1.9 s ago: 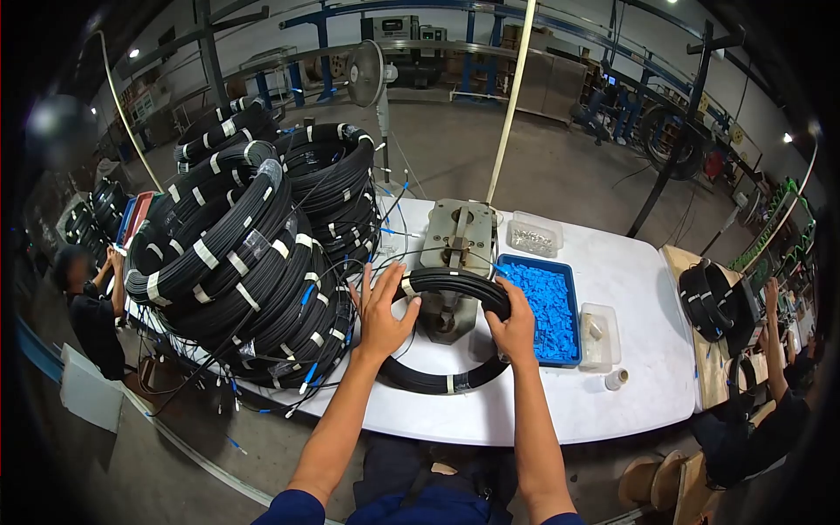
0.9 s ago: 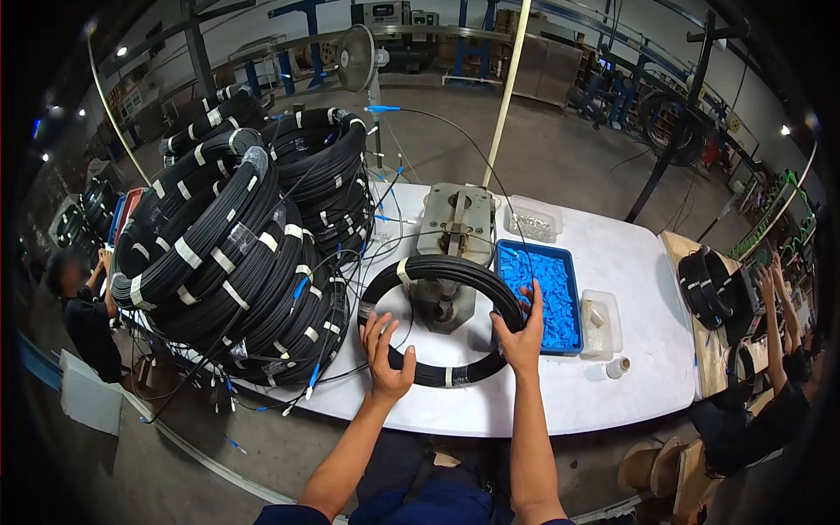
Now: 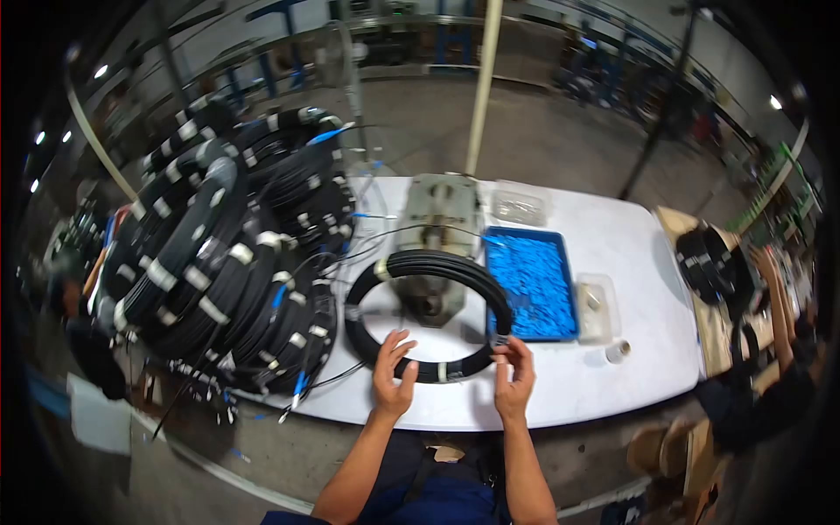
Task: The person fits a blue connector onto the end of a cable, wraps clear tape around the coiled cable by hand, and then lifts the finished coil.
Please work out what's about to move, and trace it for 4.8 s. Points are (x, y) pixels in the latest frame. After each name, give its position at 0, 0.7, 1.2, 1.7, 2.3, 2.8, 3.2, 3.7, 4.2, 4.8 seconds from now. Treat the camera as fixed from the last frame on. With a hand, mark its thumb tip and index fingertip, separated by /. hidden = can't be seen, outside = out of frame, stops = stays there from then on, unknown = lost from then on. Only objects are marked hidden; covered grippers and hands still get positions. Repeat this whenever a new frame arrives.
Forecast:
black coiled cable: (428, 316) (428, 316) (428, 316) (428, 316) (428, 316) (428, 316) (428, 316) (428, 316) (431, 317) (442, 337)
roll of clear tape: (617, 350) (617, 350) (619, 353) (607, 359) (490, 357) (464, 364) (448, 367) (461, 323) (463, 322) (474, 357)
left hand: (410, 366)/(396, 339) (580, 382)/(583, 359) (606, 359)/(608, 339) (594, 359)/(597, 341) (474, 372)/(473, 361) (430, 361)/(435, 354) (432, 351)/(431, 339) (460, 282)/(503, 211) (434, 281)/(448, 250) (469, 311)/(466, 286)
right hand: (494, 358)/(502, 341) (598, 392)/(603, 386) (615, 356)/(634, 348) (603, 364)/(619, 348) (483, 366)/(494, 341) (445, 368)/(464, 345) (437, 361)/(447, 348) (453, 313)/(458, 297) (451, 318)/(466, 300) (461, 361)/(483, 335)

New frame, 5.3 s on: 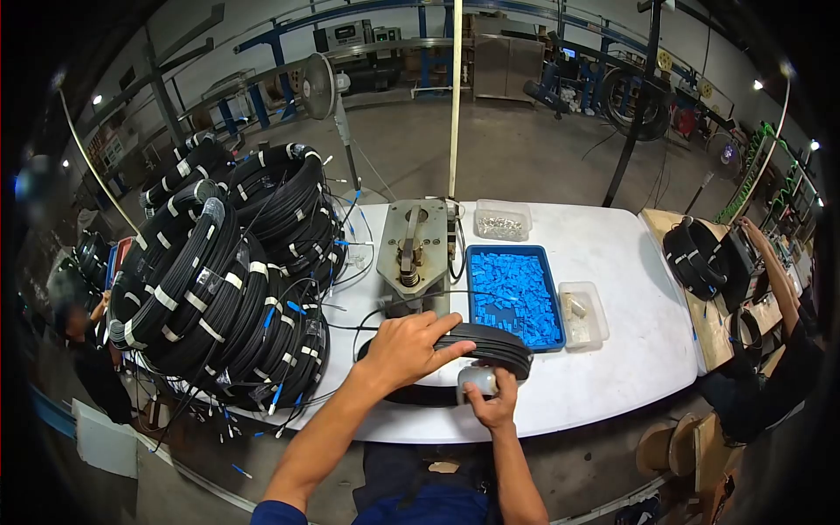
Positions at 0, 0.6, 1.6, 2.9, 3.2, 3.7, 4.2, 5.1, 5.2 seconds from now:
black coiled cable: (446, 364) (464, 361) stops
roll of clear tape: (476, 383) (474, 388) (494, 360) (474, 360) (471, 356) (472, 313) stops
left hand: (467, 350)/(455, 318) (459, 335)/(471, 300) (456, 368)/(476, 301) (471, 359)/(472, 309) (473, 353)/(470, 315) (464, 360)/(464, 319) (469, 359)/(468, 291) (461, 362)/(461, 295) (461, 363)/(463, 296)
right hand: (464, 384)/(479, 367) (481, 397)/(499, 360) (484, 386)/(495, 335) (481, 377)/(478, 344) (480, 364)/(477, 331) (479, 332)/(483, 301) (492, 322)/(491, 298) (513, 315)/(514, 302) (482, 310)/(484, 293)

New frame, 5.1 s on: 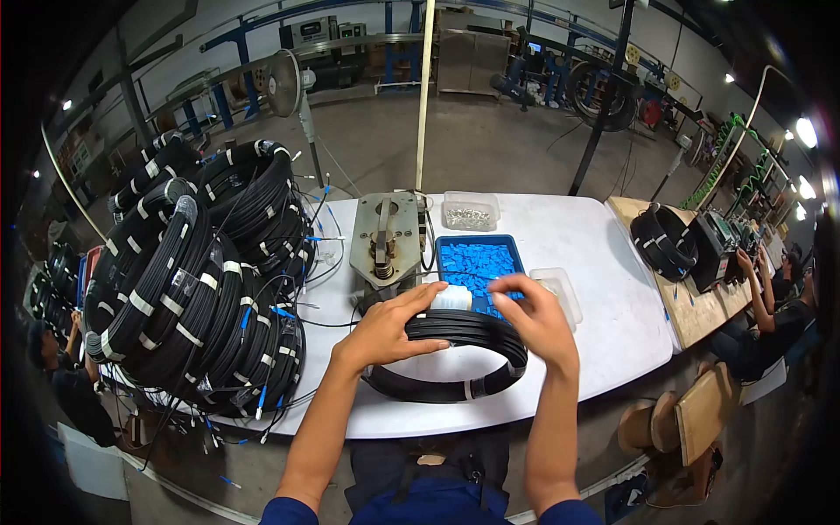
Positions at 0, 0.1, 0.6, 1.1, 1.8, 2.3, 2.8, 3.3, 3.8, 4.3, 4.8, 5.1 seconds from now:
black coiled cable: (445, 354) (444, 355) (444, 354) (441, 356) (466, 355) stops
roll of clear tape: (451, 299) (450, 299) (449, 290) (450, 313) (488, 361) (470, 371) (469, 362) (470, 334) (471, 306) (470, 297) (472, 307) (469, 304)
left hand: (443, 349)/(439, 283) (444, 350)/(441, 284) (450, 343)/(422, 258) (447, 335)/(425, 264) (475, 343)/(470, 309) (475, 342)/(466, 309) (464, 348)/(459, 314) (463, 345)/(464, 318) (456, 349)/(455, 310) (462, 345)/(458, 310) (461, 353)/(458, 316) (464, 352)/(456, 318)
right hand: (493, 299)/(492, 288) (461, 297)/(460, 281) (438, 295)/(446, 281) (444, 326)/(449, 293) (487, 346)/(512, 337) (469, 358)/(470, 354) (460, 357)/(463, 342) (463, 326)/(476, 309) (460, 320)/(470, 303) (476, 306)/(476, 280) (488, 317)/(477, 287) (482, 315)/(481, 289)

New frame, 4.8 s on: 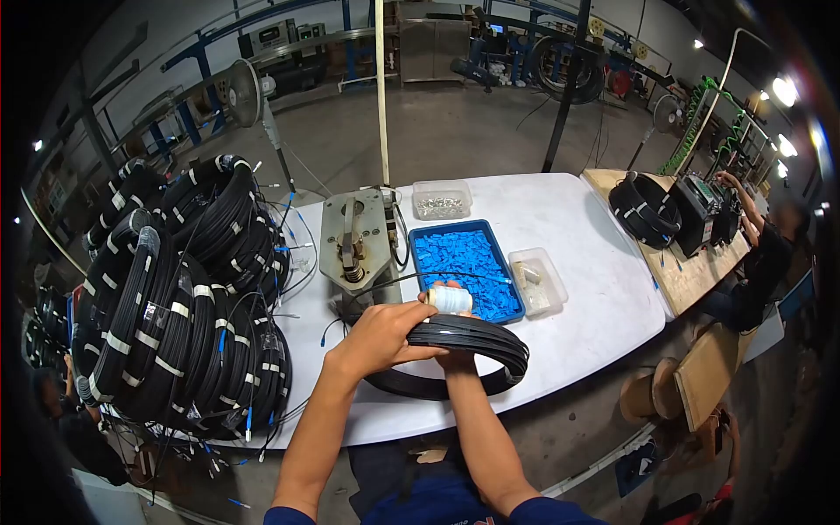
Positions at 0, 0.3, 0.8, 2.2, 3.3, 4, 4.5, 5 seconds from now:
black coiled cable: (444, 354) (443, 354) (441, 354) (429, 352) (429, 342) (430, 341) (430, 342) (434, 349)
roll of clear tape: (449, 301) (445, 299) (447, 284) (432, 262) (432, 332) (446, 357) (442, 365) (449, 307)
left hand: (440, 352)/(433, 314) (442, 350)/(431, 316) (446, 337)/(417, 266) (440, 332)/(404, 266) (428, 314)/(430, 284) (440, 316)/(427, 281) (437, 320)/(428, 286) (447, 338)/(436, 298)
right hand: (466, 309)/(451, 279) (459, 308)/(456, 281) (456, 302)/(450, 266) (425, 278)/(436, 252) (432, 351)/(432, 308) (434, 375)/(439, 334) (454, 349)/(433, 341) (431, 329)/(428, 317)

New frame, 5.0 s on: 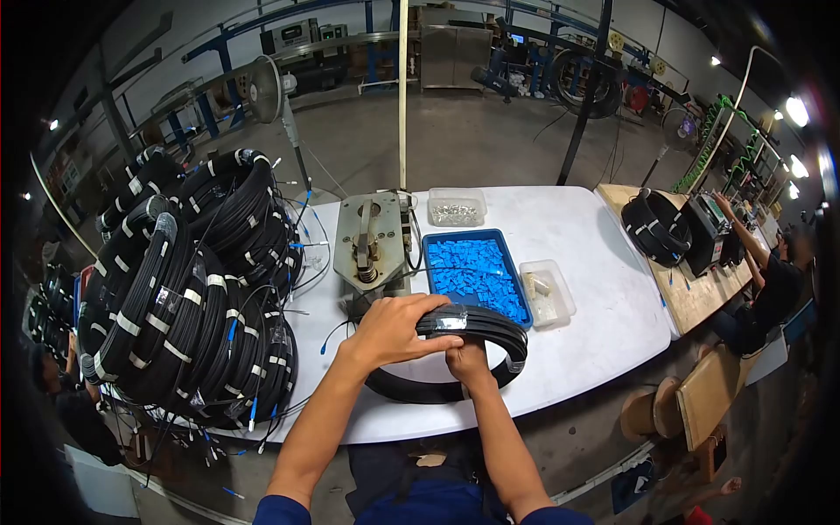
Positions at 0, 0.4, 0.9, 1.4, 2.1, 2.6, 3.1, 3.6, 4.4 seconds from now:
black coiled cable: (442, 352) (447, 370) (441, 359) (441, 355) (441, 355) (439, 353) (432, 355) stops
roll of clear tape: (459, 314) (464, 285) hidden hidden hidden hidden hidden (412, 340) (412, 340)
left hand: (456, 342)/(447, 302) (459, 378)/(452, 336) (456, 358)/(442, 320) (454, 352)/(440, 315) (429, 338)/(427, 311) (441, 336)/(421, 315) (427, 336)/(419, 312) (367, 356)/(342, 330) (365, 364)/(360, 348)
right hand: (440, 333)/(437, 322) (470, 279)/(464, 278) (414, 344)/(418, 334) (398, 344)/(408, 326) (404, 350)/(403, 325) (402, 331)/(401, 317) (490, 336)/(529, 305) (489, 344)/(496, 317) (489, 361)/(500, 339)

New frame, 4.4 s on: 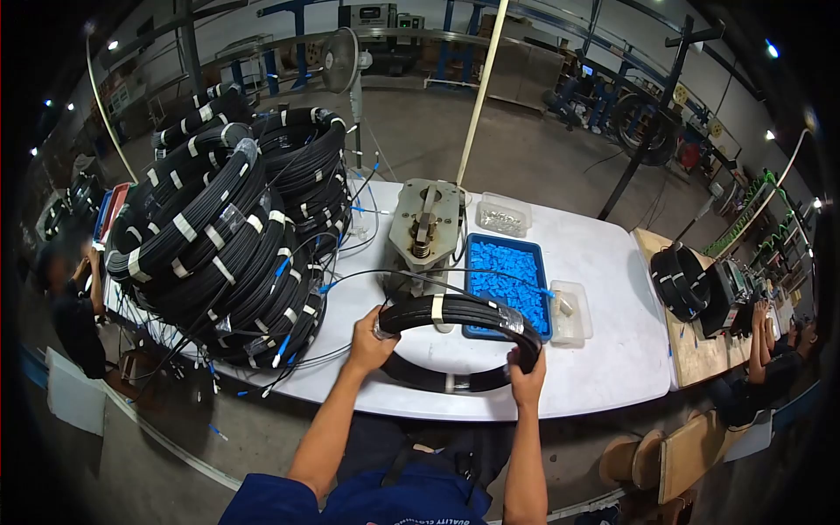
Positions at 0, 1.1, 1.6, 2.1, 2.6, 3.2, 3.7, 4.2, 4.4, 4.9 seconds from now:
black coiled cable: (457, 343) (452, 332) (440, 334) (439, 331) (448, 331) (456, 339) (428, 337) (429, 332) (432, 332) (457, 334)
left hand: (398, 332)/(397, 316) (428, 277)/(435, 257) (421, 315)/(429, 279) (423, 313)/(426, 276) (423, 314)/(426, 281) (401, 323)/(396, 305) (436, 308)/(454, 286) (440, 308)/(461, 275) (409, 303)/(414, 280) (428, 322)/(437, 293)
right hand: (509, 358)/(523, 340) (502, 281)/(497, 279) (477, 321)/(508, 273) (495, 281)/(506, 293) (529, 267)/(531, 295) (497, 339)/(522, 309) (471, 385)/(504, 368) (473, 333)/(505, 292) (483, 337)/(491, 316) (513, 335)/(519, 314)

